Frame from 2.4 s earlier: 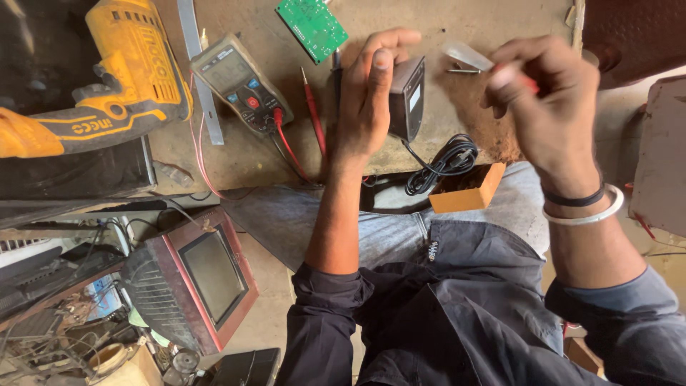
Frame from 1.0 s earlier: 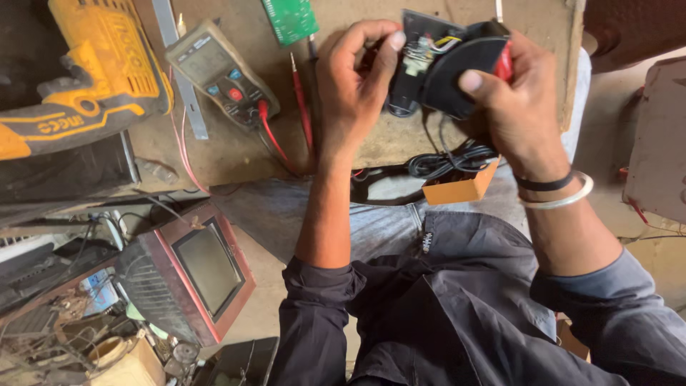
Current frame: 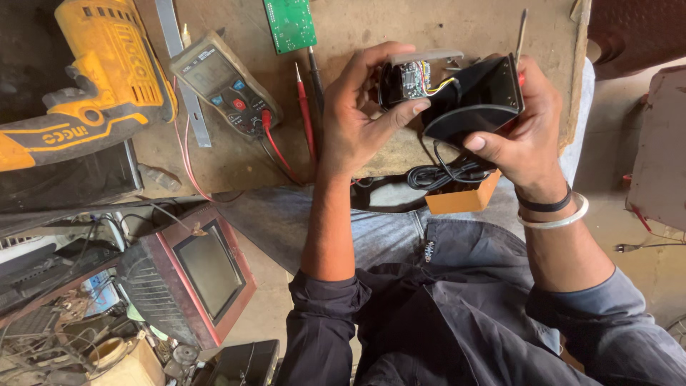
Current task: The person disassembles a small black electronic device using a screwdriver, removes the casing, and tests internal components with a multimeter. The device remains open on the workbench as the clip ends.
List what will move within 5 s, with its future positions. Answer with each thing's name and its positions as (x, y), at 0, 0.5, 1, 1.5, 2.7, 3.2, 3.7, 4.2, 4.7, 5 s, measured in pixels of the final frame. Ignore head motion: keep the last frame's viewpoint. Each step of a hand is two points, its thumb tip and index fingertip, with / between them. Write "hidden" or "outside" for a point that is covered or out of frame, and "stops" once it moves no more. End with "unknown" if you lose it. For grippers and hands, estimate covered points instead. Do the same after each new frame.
red-handled screwdriver: (519, 59) (517, 70) (507, 73) (502, 67) (464, 59) stops
curved black device casing: (475, 102) (474, 107) (462, 99) (444, 93) (408, 112) (395, 98) (381, 102) (373, 107) stops
black device base with wired circuit module: (411, 79) (420, 78) (412, 70) (398, 60) (410, 37) (392, 25) (435, 52) (426, 69) stops
coiled black USB cable: (445, 174) (445, 174) (445, 174) (445, 174) (445, 174) (445, 174) hidden hidden hidden (308, 168)
left hand: (427, 104)/(404, 56) (425, 105)/(403, 54) (420, 95)/(384, 36) (396, 77)/(382, 25) (385, 65)/(362, 12) (415, 125)/(374, 64) (353, 116)/(394, 83) (399, 156)/(383, 121) (330, 150)/(320, 111) (317, 150)/(303, 114)
right hand: (466, 141)/(482, 83) (468, 148)/(483, 85) (457, 134)/(473, 80) (461, 107)/(495, 53) (416, 143)/(439, 69) (437, 60)/(426, 20) (445, 97)/(455, 63) (444, 112)/(459, 78) (449, 113)/(448, 74) (449, 111)/(449, 75)

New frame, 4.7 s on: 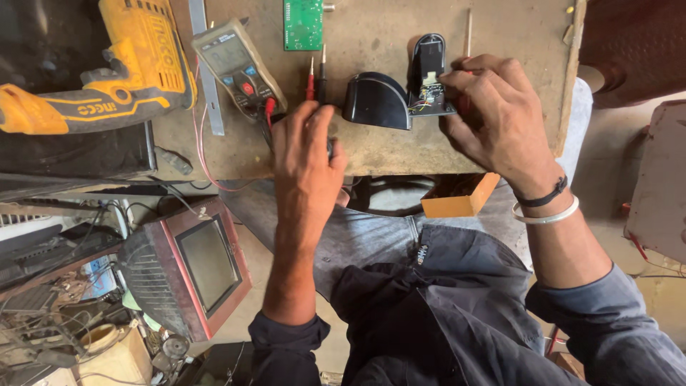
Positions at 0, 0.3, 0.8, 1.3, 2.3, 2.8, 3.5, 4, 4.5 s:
curved black device casing: (377, 102) (377, 102) (398, 89) (405, 82) (391, 84) (390, 93) (387, 98) (391, 96) (392, 90)
black device base with wired circuit module: (430, 77) (430, 76) (434, 75) (437, 77) (430, 77) (428, 84) (426, 96) (433, 93) (433, 93)
coiled black USB cable: hidden (313, 151) (294, 55) (374, 7) (350, 29) stops
left hand: (335, 143)/(328, 104) (322, 140)/(312, 103) (341, 101)/(358, 80) (368, 60)/(365, 61) (389, 99)/(360, 51) (380, 107)/(359, 62) (384, 117)/(363, 102) (394, 122)/(355, 88) (407, 135)/(343, 84)
right hand: (448, 115)/(449, 78) (449, 113)/(449, 79) (451, 113)/(451, 79) (451, 115)/(451, 79) (453, 113)/(452, 82) (452, 117)/(454, 84) (428, 132)/(442, 86) (426, 144)/(456, 81) (466, 128)/(521, 47)

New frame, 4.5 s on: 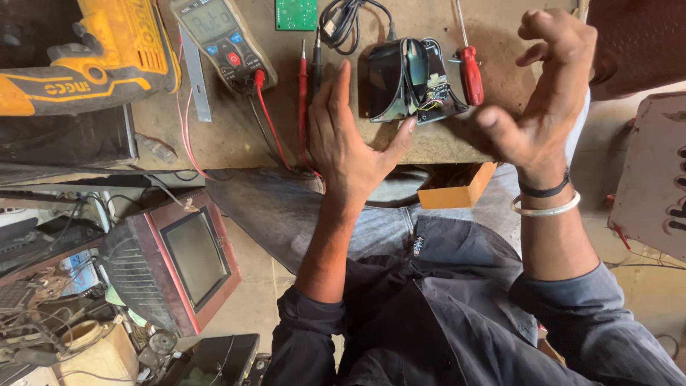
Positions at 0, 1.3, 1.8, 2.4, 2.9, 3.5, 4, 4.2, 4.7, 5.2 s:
curved black device casing: (393, 79) (393, 79) (393, 79) (393, 79) (393, 79) (393, 79) (393, 79) (393, 79) (408, 69) (414, 37)
red multimeter probe: (302, 92) (263, 76) (366, 139) (386, 120) (405, 120) (519, 176) (553, 133) (530, 125) (520, 132) (518, 124)
black multimeter probe: (316, 71) (283, 90) (365, 138) (398, 93) (426, 96) (420, 93) (414, 90) (412, 89) (425, 133) (395, 117)
left hand: (411, 119)/(343, 63) (300, 88)/(291, 87) (375, 155)/(381, 135) (389, 146)/(366, 75) (411, 143)/(383, 64) (445, 151)/(420, 83) (394, 115)/(381, 59) (405, 122)/(399, 85) (424, 124)/(420, 76) (411, 113)/(418, 85)
right hand: (479, 111)/(540, 21) (516, 51)/(533, 39) (465, 104)/(476, 74) (468, 136)/(474, 107) (457, 134)/(462, 107) (476, 147)/(476, 127) (515, 99)/(507, 82) (493, 117)/(496, 97) (481, 120)/(486, 108) (481, 114)/(485, 97)

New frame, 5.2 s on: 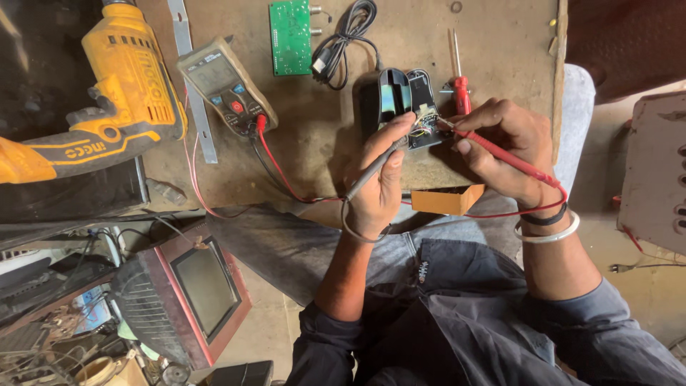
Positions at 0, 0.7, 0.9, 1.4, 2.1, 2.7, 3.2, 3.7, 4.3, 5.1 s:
red-handled screwdriver: (460, 81) (460, 81) (460, 81) (460, 81) (460, 81) (460, 81) (435, 37) (442, 31) (442, 31) (424, 2)
curved black device casing: (385, 100) (385, 100) (385, 100) (385, 100) (385, 100) (379, 76) (356, 33) (356, 29) (356, 29) outside
black device base with wired circuit module: (422, 109) (422, 109) (422, 109) (422, 109) (422, 109) (419, 90) (403, 49) (404, 47) (404, 47) (399, 8)
coiled black USB cable: (343, 41) (343, 41) (343, 41) (343, 41) (343, 41) (343, 41) (310, 9) outside outside outside
red multimeter probe: (498, 152) (504, 154) (502, 154) (495, 147) (494, 148) (471, 151) (457, 101) (461, 104) (459, 102) (456, 57)
black multimeter probe: (377, 163) (378, 166) (380, 164) (379, 151) (385, 155) (375, 138) (362, 86) (359, 82) (354, 83) (340, 20)
green circuit board: (290, 38) (290, 38) (290, 38) (290, 38) (290, 38) (291, 35) (272, 25) (268, 17) stops
left hand: (397, 148)/(402, 122) (399, 154)/(406, 128) (402, 149)/(409, 128) (404, 133)/(411, 113) (408, 133)/(415, 115) (400, 121)/(402, 101) (384, 76)/(392, 54) (384, 71)/(395, 50) (380, 68)/(391, 48) (378, 8)/outside
right hand: (465, 143)/(467, 128) (465, 142)/(472, 133) (467, 143)/(471, 131) (460, 139)/(460, 120) (461, 138)/(460, 123) (440, 126)/(447, 114) (428, 83)/(431, 72) (429, 82)/(436, 69) (428, 82)/(434, 67) (423, 30)/(425, 32)

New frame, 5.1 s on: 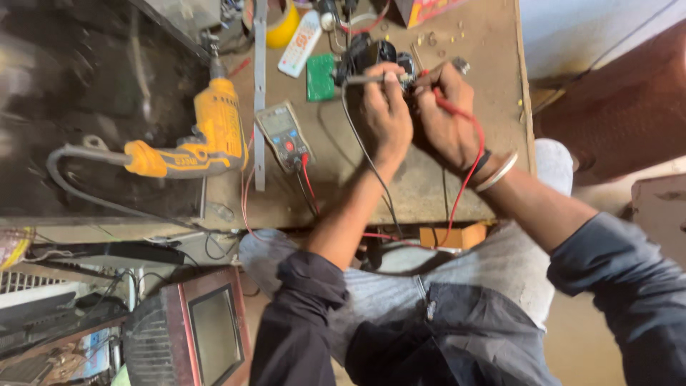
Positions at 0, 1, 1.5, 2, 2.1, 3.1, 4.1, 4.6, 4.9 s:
red-handled screwdriver: (422, 72) (420, 52) stops
curved black device casing: (375, 56) (372, 39) stops
coiled black USB cable: (348, 59) (344, 36) stops
red multimeter probe: (446, 105) (451, 104) (451, 102) (459, 97) stops
green circuit board: (320, 77) (314, 58) stops

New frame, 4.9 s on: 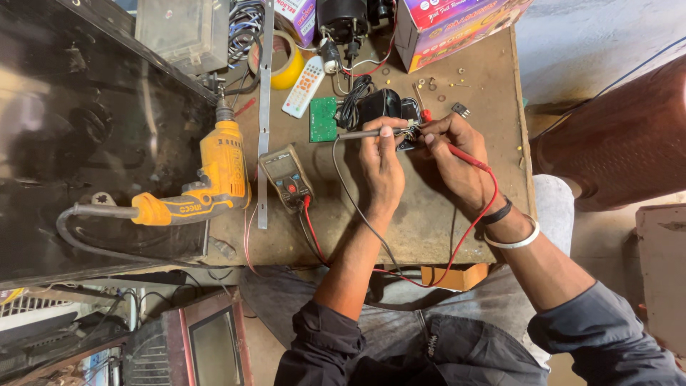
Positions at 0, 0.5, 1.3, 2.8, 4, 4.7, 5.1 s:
right hand: (432, 135)/(429, 135) (431, 136)/(427, 133) (427, 141)/(424, 138) (423, 142)/(421, 137) (420, 144)/(416, 137) (421, 143)/(418, 139) (430, 140)/(430, 134)

